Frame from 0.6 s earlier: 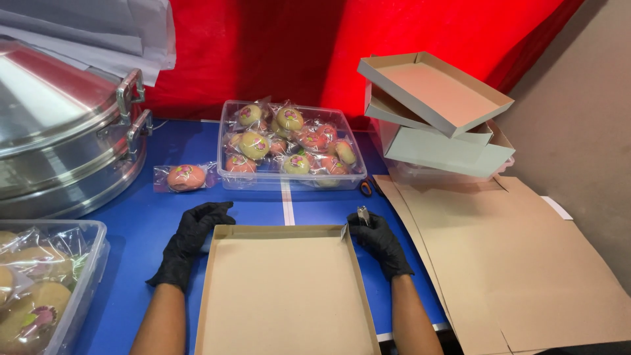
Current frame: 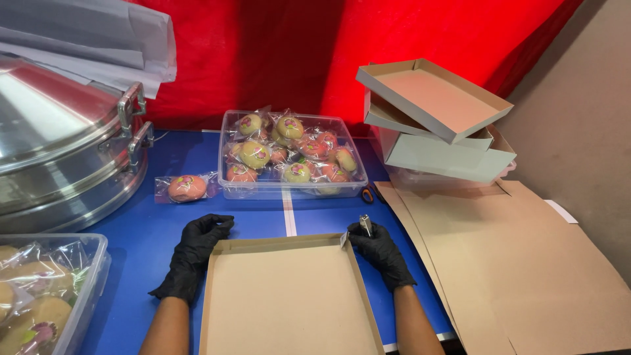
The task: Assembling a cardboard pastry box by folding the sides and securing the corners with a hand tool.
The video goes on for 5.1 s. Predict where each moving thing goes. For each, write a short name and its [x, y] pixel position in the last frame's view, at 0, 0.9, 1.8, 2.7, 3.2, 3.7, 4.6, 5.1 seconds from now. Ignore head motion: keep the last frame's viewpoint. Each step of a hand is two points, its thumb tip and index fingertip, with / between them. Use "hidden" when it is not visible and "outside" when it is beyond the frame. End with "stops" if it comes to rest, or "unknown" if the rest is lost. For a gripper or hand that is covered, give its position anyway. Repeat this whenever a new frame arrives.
shallow brown cardboard box: [288, 301] [290, 296] [294, 300] [286, 314] stops
small metal stapler: [366, 225] [357, 223] [343, 226] [367, 219] [352, 215] stops
left hand: [233, 222]/[230, 216] [327, 233]/[324, 229] [333, 228]/[331, 230] [330, 232]/[329, 227] [332, 231]/[332, 227] [335, 228]/[325, 221] [346, 242]/[337, 209] [347, 237]/[336, 216]
right hand: [346, 237]/[349, 228] [341, 237]/[343, 221] [335, 235]/[341, 228] [378, 209]/[364, 206] [338, 223]/[340, 211] [338, 227]/[338, 221] [334, 225]/[337, 223] [334, 226]/[339, 226]

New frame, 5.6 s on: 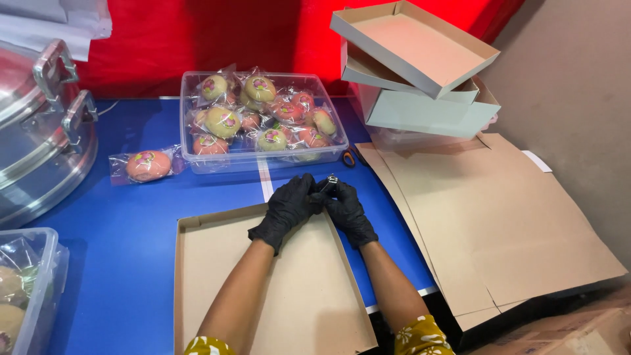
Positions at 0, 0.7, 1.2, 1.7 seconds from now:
shallow brown cardboard box: [273, 290] [263, 288] [266, 277] [265, 273]
left hand: [320, 207]/[313, 189] [200, 215]/[192, 195] [188, 210]/[194, 192] [187, 209]/[188, 193]
right hand: [310, 194]/[314, 192] [327, 182]/[327, 179] [329, 190]/[339, 180] [316, 213]/[328, 208]

